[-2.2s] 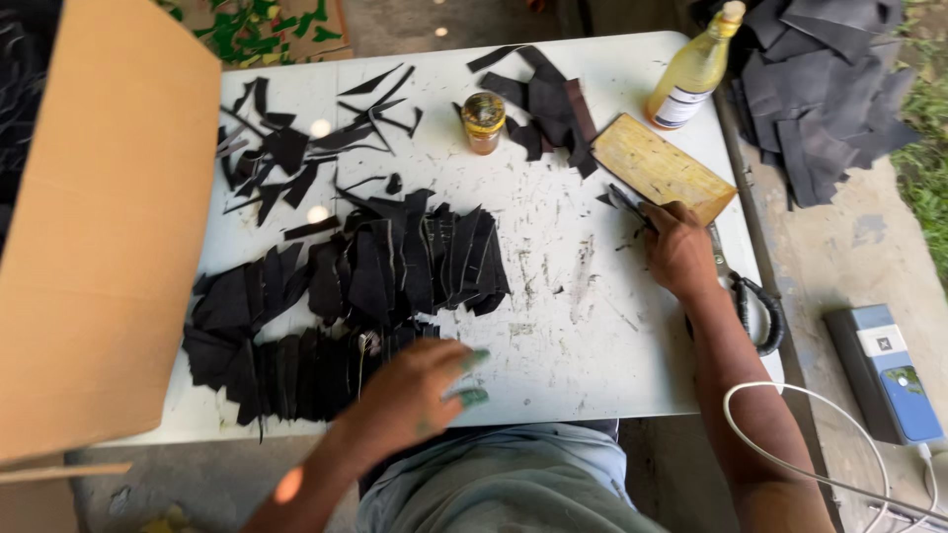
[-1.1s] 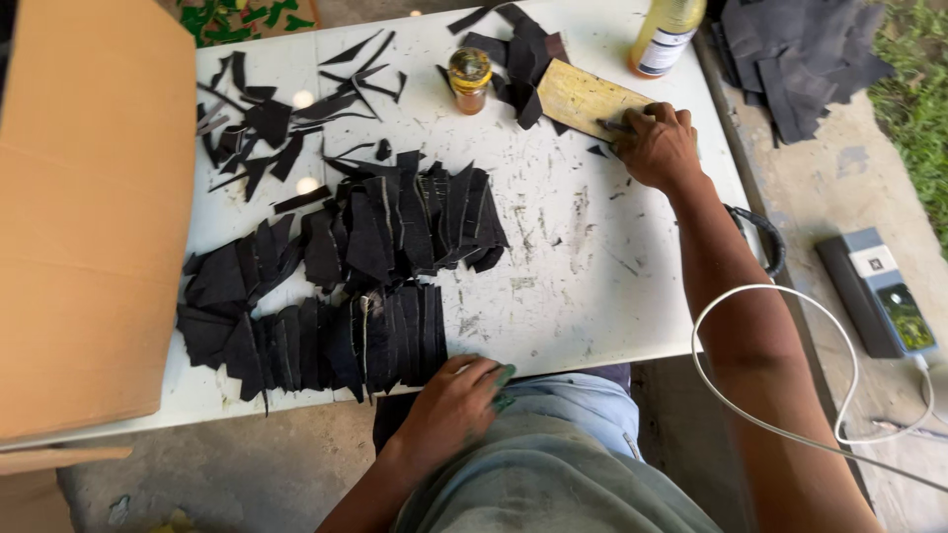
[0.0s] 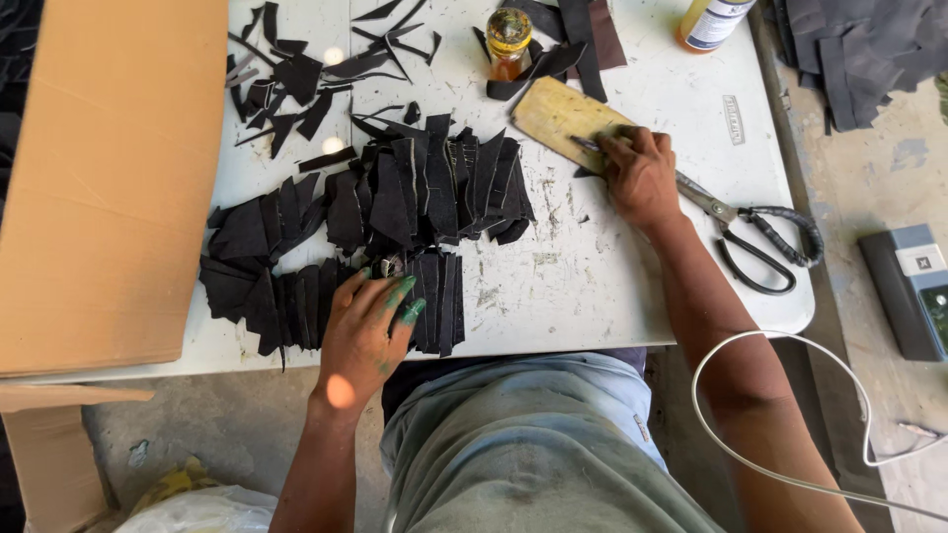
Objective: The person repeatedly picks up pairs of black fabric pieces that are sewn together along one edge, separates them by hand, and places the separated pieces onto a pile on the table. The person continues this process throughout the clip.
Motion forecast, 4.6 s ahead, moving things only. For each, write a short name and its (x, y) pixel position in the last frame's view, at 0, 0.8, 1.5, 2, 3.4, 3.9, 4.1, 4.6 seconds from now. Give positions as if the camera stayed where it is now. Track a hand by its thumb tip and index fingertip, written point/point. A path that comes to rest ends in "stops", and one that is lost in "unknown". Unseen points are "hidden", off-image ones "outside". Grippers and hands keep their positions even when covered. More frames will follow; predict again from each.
yellowish wooden board: (575, 126) (571, 142) (620, 214) (605, 265) (610, 278) (599, 273) stops
ballpoint pen: (592, 144) (689, 116) (688, 234) (673, 260) (649, 197) stops
black-handled scissors: (732, 219) (738, 143) (712, 134) stops
left hand: (412, 308)/(408, 282) (395, 316)/(388, 288) (376, 320)/(366, 294) (383, 308)/(378, 280) (424, 335)/(381, 281) (462, 336)/(433, 279) (469, 335)/(435, 269) (441, 354)/(457, 296)
right hand: (613, 158)/(601, 136) (667, 148)/(700, 102) (664, 268)/(660, 223) (663, 278)/(652, 230) (534, 283)/(543, 221) (472, 224)/(448, 164) (466, 232)/(441, 157) (497, 311)/(491, 286)

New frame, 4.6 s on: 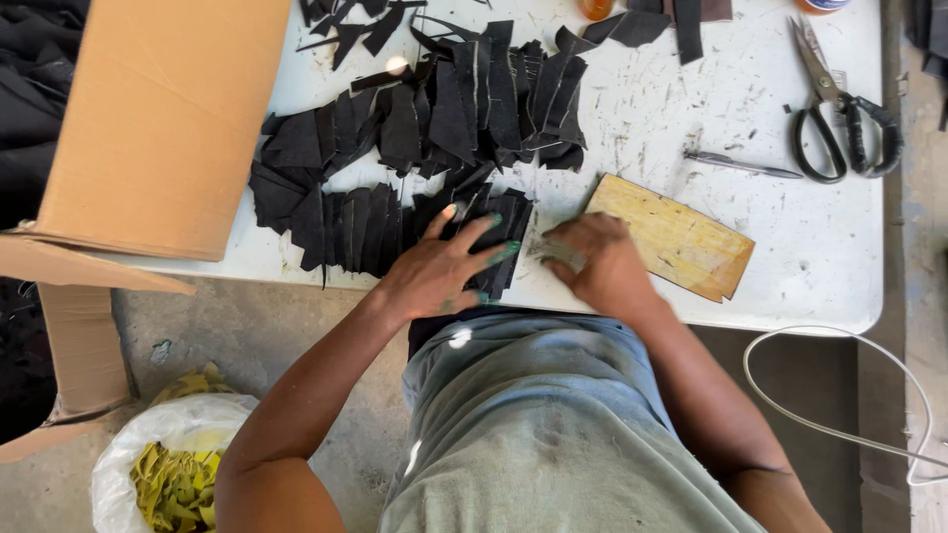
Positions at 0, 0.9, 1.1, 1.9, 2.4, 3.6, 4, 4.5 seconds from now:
black fabric piece: hidden hidden hidden (407, 212) (408, 246) (426, 230) (422, 253) (469, 211)
black fabric piece: hidden hidden hidden hidden hidden (530, 214) (518, 202) (582, 193)
left hand: (478, 299)/(507, 243) (466, 249)/(478, 190) (457, 245)/(463, 191) (391, 199)/(374, 181) (405, 265)/(415, 221) (420, 280)/(419, 258) (431, 263)/(431, 223) (468, 240)/(479, 222)
right hand: (547, 265)/(546, 238) (531, 273)/(521, 251) (501, 284)/(488, 250) (497, 274)/(480, 230) (506, 267)/(489, 207) (519, 242)/(524, 195) (498, 255)/(501, 196) (590, 213)/(593, 203)

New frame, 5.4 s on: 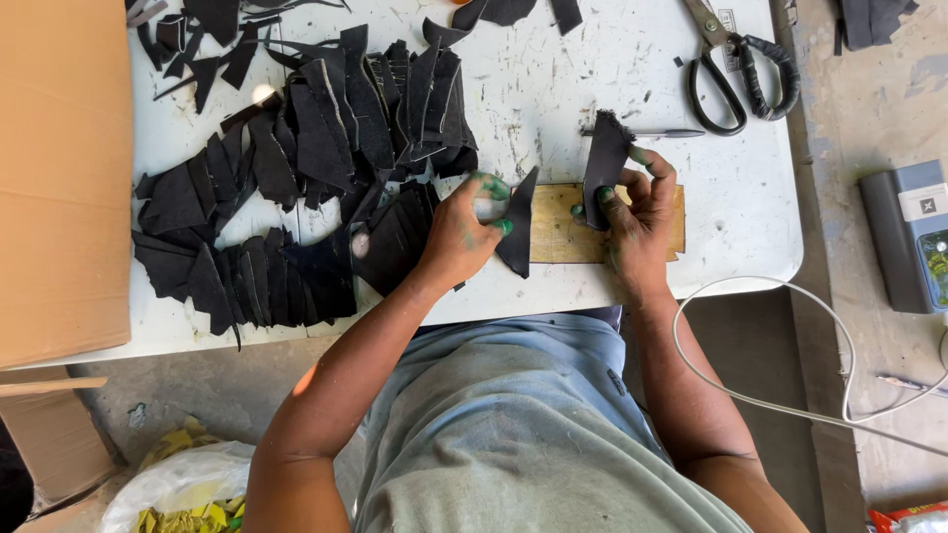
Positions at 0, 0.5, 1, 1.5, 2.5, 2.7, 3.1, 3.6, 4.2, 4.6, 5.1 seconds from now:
black fabric piece: (517, 225) (505, 195) (520, 217) (527, 230) (517, 224) (517, 226) (515, 226) stops
black fabric piece: (604, 166) (603, 159) (595, 161) (575, 194) (629, 210) (636, 204) (585, 214) (544, 222) (538, 216) stops
left hand: (506, 227)/(501, 195) (491, 219)/(500, 167) (505, 240)/(514, 186) (517, 256)/(499, 196) (508, 243)/(524, 201) (506, 242)/(519, 202) (505, 243)/(516, 200) (502, 243)/(508, 197) (505, 242)/(509, 186) stops
right hand: (605, 196)/(633, 155) (591, 202)/(614, 145) (581, 209)/(612, 146) (588, 206)/(591, 189) (647, 203)/(656, 189) (641, 204)/(667, 164) (580, 213)/(587, 182) (551, 232)/(545, 173) (541, 232)/(540, 167) (542, 231)/(562, 194) (539, 234)/(557, 184)

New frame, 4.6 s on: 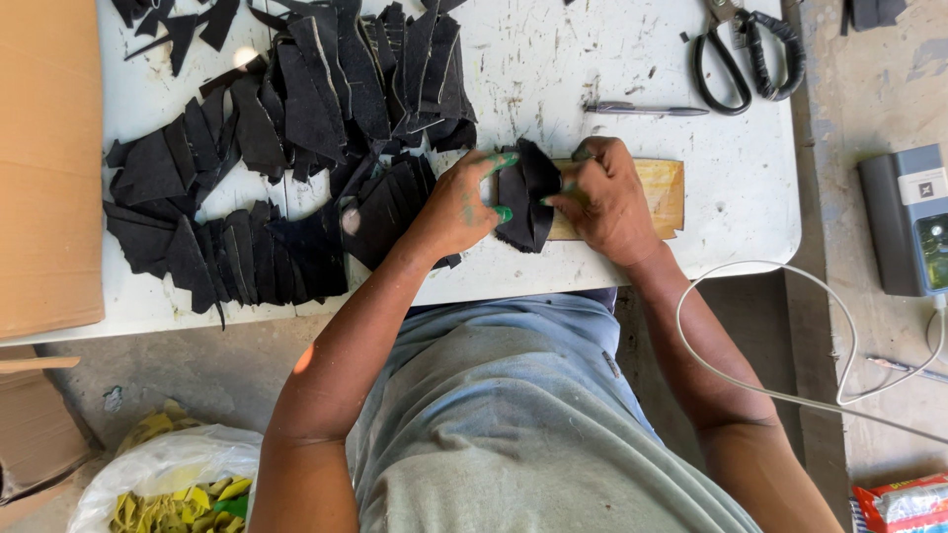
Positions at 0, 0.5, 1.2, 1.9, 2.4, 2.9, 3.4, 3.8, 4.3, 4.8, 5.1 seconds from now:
black fabric piece: (512, 201) (511, 199) (507, 201) (508, 210) (515, 232) (512, 233) (508, 234) (506, 184) (508, 182) (505, 186) (498, 179)
black fabric piece: (539, 190) (538, 186) (551, 193) (551, 198) (558, 218) (548, 220) (539, 222) (544, 182) (551, 178) (541, 190) (531, 180)
left hand: (503, 216)/(510, 158) (505, 216)/(507, 157) (518, 194)/(515, 157) (521, 192)/(512, 147) (527, 181)/(533, 176) (524, 186)/(530, 181) (525, 180)/(528, 169) (519, 202)/(518, 170) (511, 198)/(496, 144) (510, 201)/(485, 140) (503, 186)/(470, 154)
right hand: (545, 205)/(567, 166) (542, 209)/(562, 155) (550, 192)/(551, 178) (549, 194)/(558, 196) (564, 186)/(568, 171) (554, 184)/(556, 173) (550, 188)/(560, 176) (546, 196)/(547, 201) (548, 199)/(542, 199) (537, 200)/(544, 204) (530, 198)/(535, 192)

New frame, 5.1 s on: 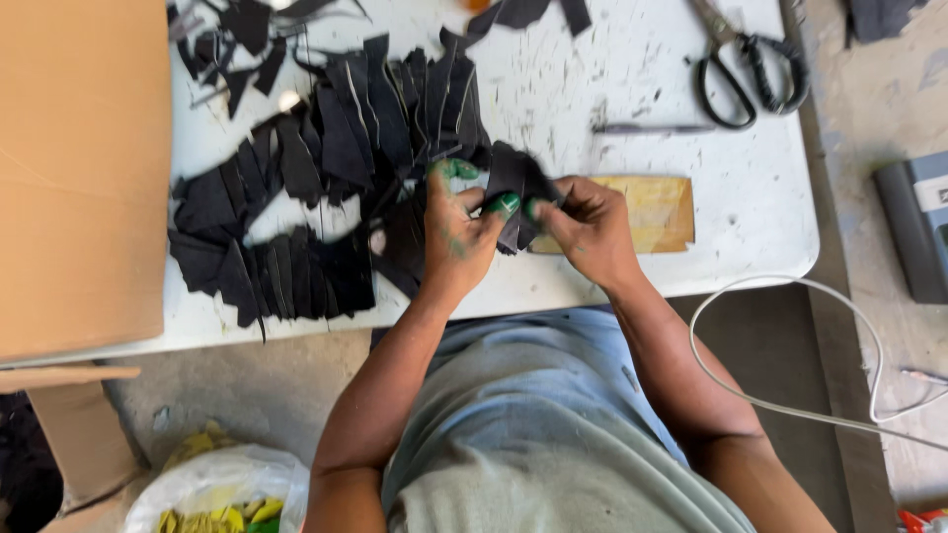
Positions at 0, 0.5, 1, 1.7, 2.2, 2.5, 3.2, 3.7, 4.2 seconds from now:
ballpoint pen: (652, 129) (652, 129) (652, 129) (652, 129) (652, 129) (652, 129) (652, 129) (548, 100) (527, 125)
black-handled scissors: (733, 41) (733, 41) (733, 41) (733, 41) (733, 41) (733, 41) (733, 41) (572, 32) (542, 34)
black fabric piece: (505, 192) (503, 173) (501, 157) (500, 175) (500, 206) (511, 203) (476, 206) (477, 214) (636, 113)
black fabric piece: (536, 192) (539, 166) (536, 152) (532, 169) (531, 198) (539, 179) (490, 180) (491, 188) (658, 108)
left hand: (510, 199)/(478, 171) (514, 222)/(516, 177) (507, 223)/(511, 162) (511, 213)/(490, 140) (508, 199)/(504, 191) (518, 174)/(506, 189) (472, 178)/(460, 193) (476, 187)/(474, 187) (570, 177)/(544, 141)
right hand: (536, 210)/(541, 204) (544, 219)/(544, 221) (539, 225)/(535, 213) (530, 220)/(534, 218) (541, 208)/(545, 217) (544, 178)/(550, 181) (663, 148)/(703, 75) (560, 117)/(561, 102) (692, 117)/(751, 48)

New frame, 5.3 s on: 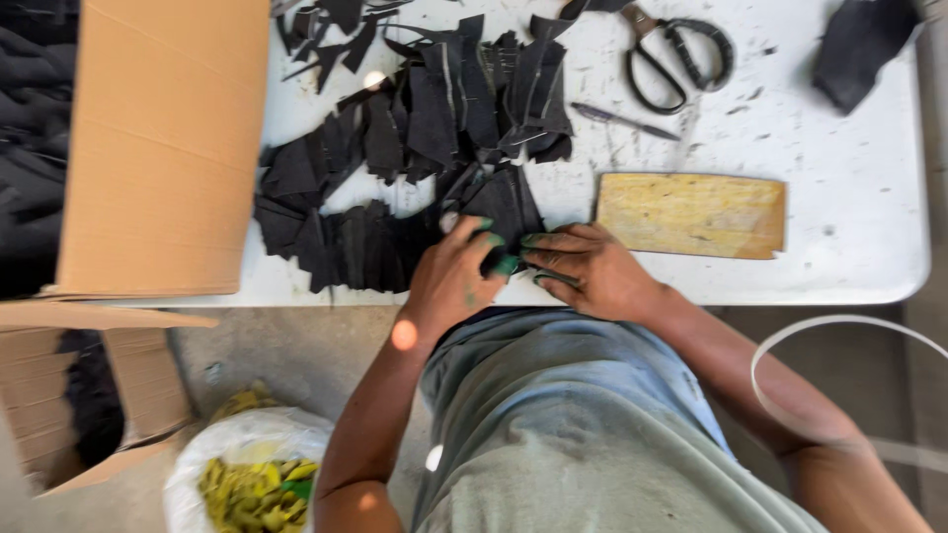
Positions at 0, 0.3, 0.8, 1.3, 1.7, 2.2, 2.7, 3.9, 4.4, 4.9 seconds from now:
black tapered fabric piece: (496, 255) (504, 262) (447, 193) (567, 177) (578, 183) (599, 224) (602, 231) (607, 228) (606, 225) (598, 218)
black triangular fabric piece: hidden hidden (454, 196) (595, 182) (805, 204) (651, 220) (635, 202) (633, 212) (634, 191) (632, 186)
left hand: (501, 269)/(492, 239) (503, 284)/(491, 248) (389, 192)/(392, 193) (519, 184)/(537, 159) (561, 175)/(563, 170) (591, 219)/(578, 187) (591, 233)/(590, 199) (596, 240)/(593, 194) (594, 232)/(594, 191) (593, 210)/(577, 165)
right hand: (542, 288)/(523, 257) (540, 291)/(523, 264) (542, 289)/(526, 269) (612, 206)/(630, 160) (844, 194)/(849, 176) (661, 192)/(662, 173) (645, 176)/(650, 157) (637, 180)/(635, 168) (646, 158)/(646, 145) (644, 154)/(645, 145)

